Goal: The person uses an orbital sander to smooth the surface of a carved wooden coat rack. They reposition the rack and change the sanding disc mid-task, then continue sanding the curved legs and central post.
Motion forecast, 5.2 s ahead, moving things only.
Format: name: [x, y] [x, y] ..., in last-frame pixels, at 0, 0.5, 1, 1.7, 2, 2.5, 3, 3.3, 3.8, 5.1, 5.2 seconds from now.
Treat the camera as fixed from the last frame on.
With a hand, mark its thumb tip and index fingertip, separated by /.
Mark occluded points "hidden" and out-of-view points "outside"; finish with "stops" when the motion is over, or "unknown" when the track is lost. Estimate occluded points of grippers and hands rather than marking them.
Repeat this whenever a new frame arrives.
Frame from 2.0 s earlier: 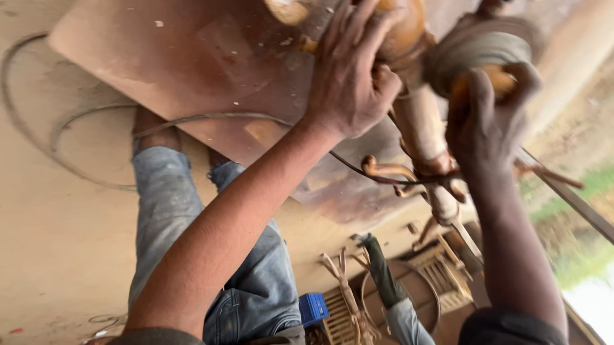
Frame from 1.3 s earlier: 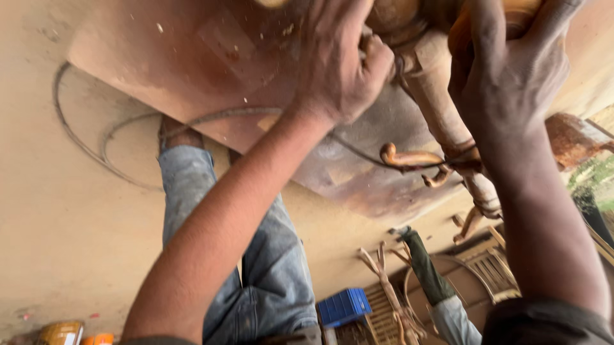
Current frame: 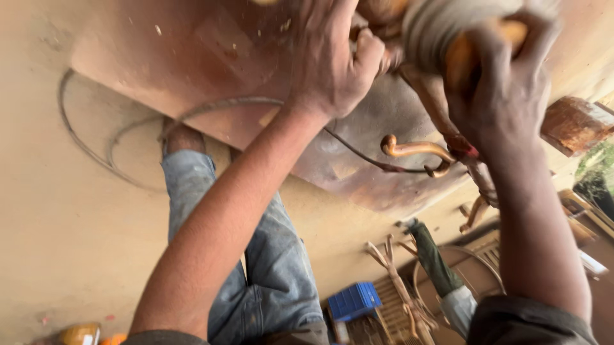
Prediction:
orange and grey orbital sander: [468, 40] [449, 80] [458, 80] [466, 71] [469, 72] [454, 77] [467, 81] [468, 72] [451, 63] [400, 116] [422, 101]
carved wooden coat rack: [436, 105] [434, 14] [427, 10] outside outside [422, 2] [426, 19] [422, 34] [417, 19] [462, 95] [480, 107]
left hand: [371, 30]/outside [361, 40]/outside [381, 45]/outside [386, 54]/outside [384, 66]/outside [376, 62]/outside [381, 47]/outside [371, 37]/outside [346, 37]/outside [323, 16]/outside [325, 17]/outside
right hand: [455, 80]/[480, 38] [453, 100]/[487, 45] [456, 95]/[493, 38] [464, 82]/[504, 27] [462, 90]/[508, 27] [448, 96]/[485, 38] [453, 103]/[501, 45] [452, 104]/[483, 42] [440, 101]/[458, 47] [388, 123]/[442, 112] [404, 111]/[464, 102]

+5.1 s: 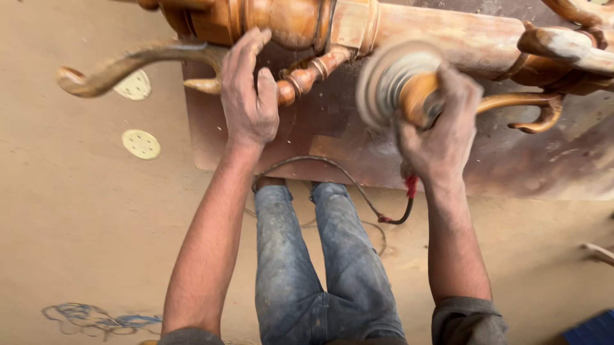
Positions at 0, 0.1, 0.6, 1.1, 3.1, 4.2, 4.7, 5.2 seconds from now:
orange and grey orbital sander: [408, 94] [422, 69] [416, 68] [410, 67] [405, 94] hidden hidden [400, 77]
carved wooden coat rack: [451, 40] [484, 39] [501, 53] [351, 35] [294, 35] [200, 66] [223, 82] [309, 56]
left hand: [266, 72]/[265, 36] [265, 73]/[266, 39] [294, 93]/[283, 83] [278, 85]/[276, 80] [280, 89]/[277, 87] [288, 94]/[286, 92] [298, 84]/[298, 81] [283, 63]/[276, 54]
right hand: [406, 106]/[447, 68] [416, 86]/[465, 44] unknown

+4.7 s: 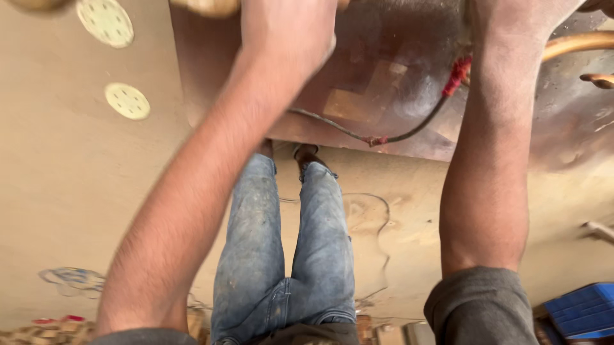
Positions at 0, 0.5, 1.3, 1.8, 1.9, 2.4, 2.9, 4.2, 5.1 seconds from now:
orange and grey orbital sander: hidden [445, 4] [432, 12] [476, 34] [473, 26] [479, 34] outside [459, 13] [473, 29]
carved wooden coat rack: [216, 6] outside outside outside outside outside outside outside outside
left hand: [311, 15]/[311, 11] outside [295, 26]/[288, 8] [278, 28]/[266, 10] [274, 27]/[263, 8] [243, 24]/outside [230, 24]/[209, 2] [233, 30]/[214, 7] [249, 34]/[238, 13]

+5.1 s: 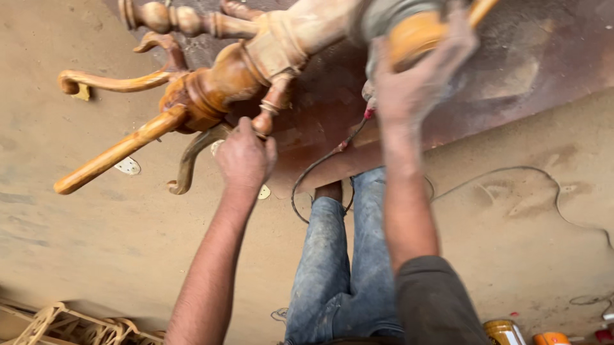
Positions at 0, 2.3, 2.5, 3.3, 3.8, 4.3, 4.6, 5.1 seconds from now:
orange and grey orbital sander: [408, 27] [374, 74] [376, 64] [446, 64] [371, 114] [404, 155] [449, 144] [464, 152]
carved wooden coat rack: [321, 21] [299, 114] [296, 90] [308, 68] [350, 28] [357, 24] outside outside
left hand: [266, 139]/[252, 135] [292, 135]/[286, 134] [289, 137]/[283, 136] [290, 144]/[279, 140] [287, 144]/[274, 142] [284, 145]/[271, 143] [285, 144]/[272, 141] [291, 141]/[281, 139]
right hand: [381, 43]/[453, 17] [373, 61]/[406, 22] [358, 66]/[401, 49] [465, 41]/[537, 48] [356, 127]/[397, 113] [395, 166]/[434, 147] [438, 154]/[484, 135] [457, 159]/[502, 138]

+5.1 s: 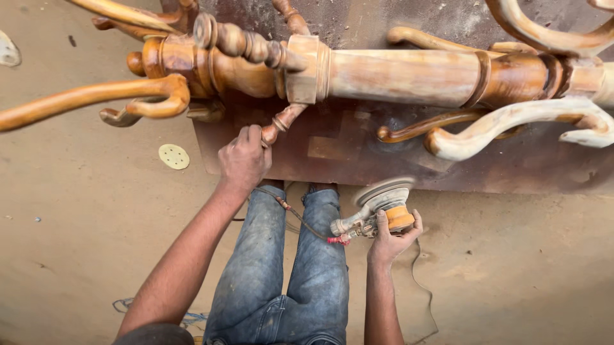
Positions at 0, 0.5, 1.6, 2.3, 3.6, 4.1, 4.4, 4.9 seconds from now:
orange and grey orbital sander: [387, 209] [387, 204] [399, 229] [432, 224] [363, 152] [353, 144] [347, 139] [330, 190]
carved wooden coat rack: [403, 77] [408, 88] [464, 71] [518, 70] [505, 76] [506, 79] [507, 79] [518, 74]
left hand: [263, 142]/[257, 136] [271, 150]/[261, 140] [220, 106]/[236, 106] [280, 154]/[262, 121] [249, 121]/[228, 128] [262, 119]/[241, 124] [271, 115]/[248, 119] [286, 86]/[266, 87]
right hand: [381, 212]/[413, 209] [381, 210]/[414, 206] [399, 229]/[423, 230] [418, 236]/[470, 232] [361, 176]/[402, 141] [367, 154]/[371, 105] [355, 154]/[370, 103] [337, 199]/[342, 151]

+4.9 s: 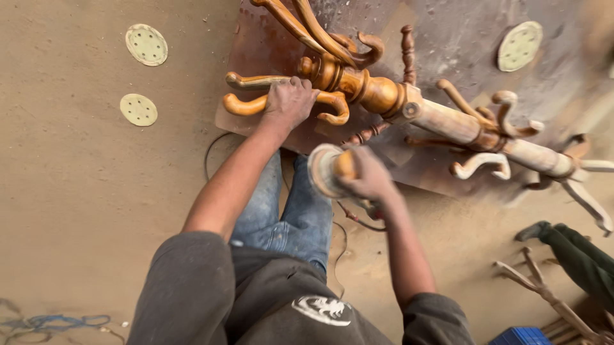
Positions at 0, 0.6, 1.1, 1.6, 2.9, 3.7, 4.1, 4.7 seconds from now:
orange and grey orbital sander: [336, 171] [381, 226] [381, 231] [358, 228] [425, 307] [420, 333] [411, 189] [340, 115]
carved wooden coat rack: [451, 125] [453, 101] stops
black air hose: [350, 216] [350, 216] [350, 216] [350, 216] [291, 209] [188, 87] [208, 117] [206, 40]
left hand: [319, 92]/[302, 87] [330, 200]/[336, 191] outside outside [289, 203]/[286, 194] outside outside outside/[67, 10]
right hand: [341, 177]/[349, 146] [377, 227]/[405, 227] [379, 225]/[413, 229] [350, 233]/[376, 231] [413, 337]/[430, 328] outside/[445, 344] [418, 192]/[435, 178] [344, 102]/[377, 94]

